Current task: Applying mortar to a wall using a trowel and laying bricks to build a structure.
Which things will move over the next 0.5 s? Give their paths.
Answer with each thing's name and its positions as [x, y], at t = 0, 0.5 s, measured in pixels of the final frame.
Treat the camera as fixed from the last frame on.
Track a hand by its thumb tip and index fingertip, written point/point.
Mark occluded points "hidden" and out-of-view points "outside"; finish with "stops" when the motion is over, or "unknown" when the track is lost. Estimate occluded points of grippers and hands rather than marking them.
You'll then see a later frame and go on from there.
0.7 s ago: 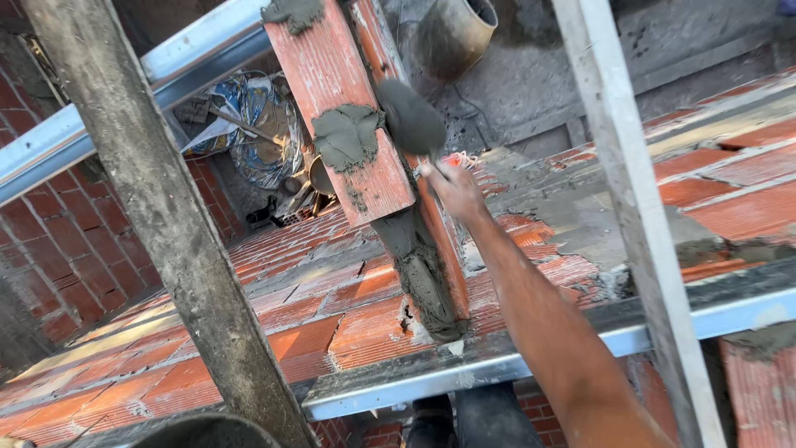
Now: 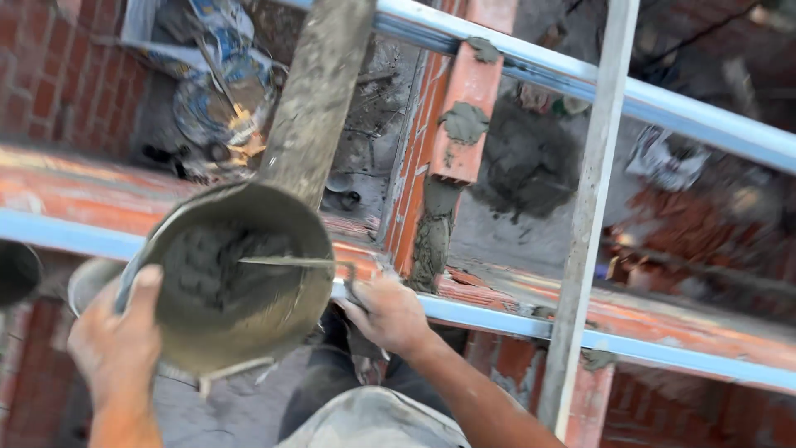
mason's trowel: [311, 264] [321, 295]
dark mortar bucket: [230, 276] [254, 274]
left hand: [154, 265]/[141, 277] [147, 301]/[133, 276]

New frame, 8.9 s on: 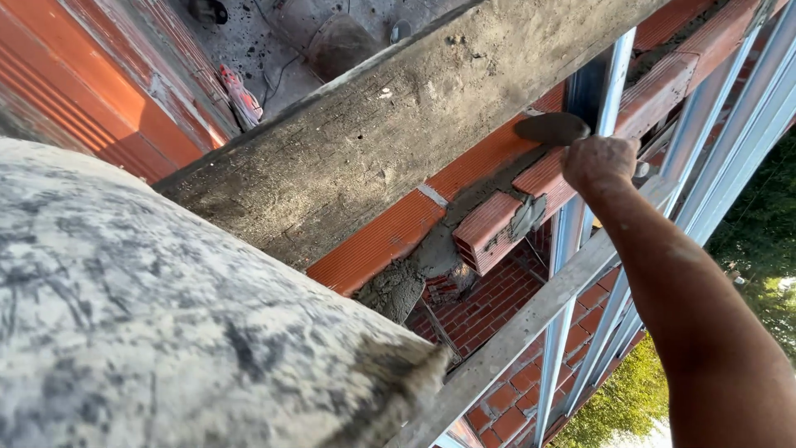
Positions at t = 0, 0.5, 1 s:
mason's trowel: [562, 129] [474, 200] [470, 309]
right hand: [580, 157]/[595, 154] [496, 223]/[511, 229] [507, 353]/[512, 392]

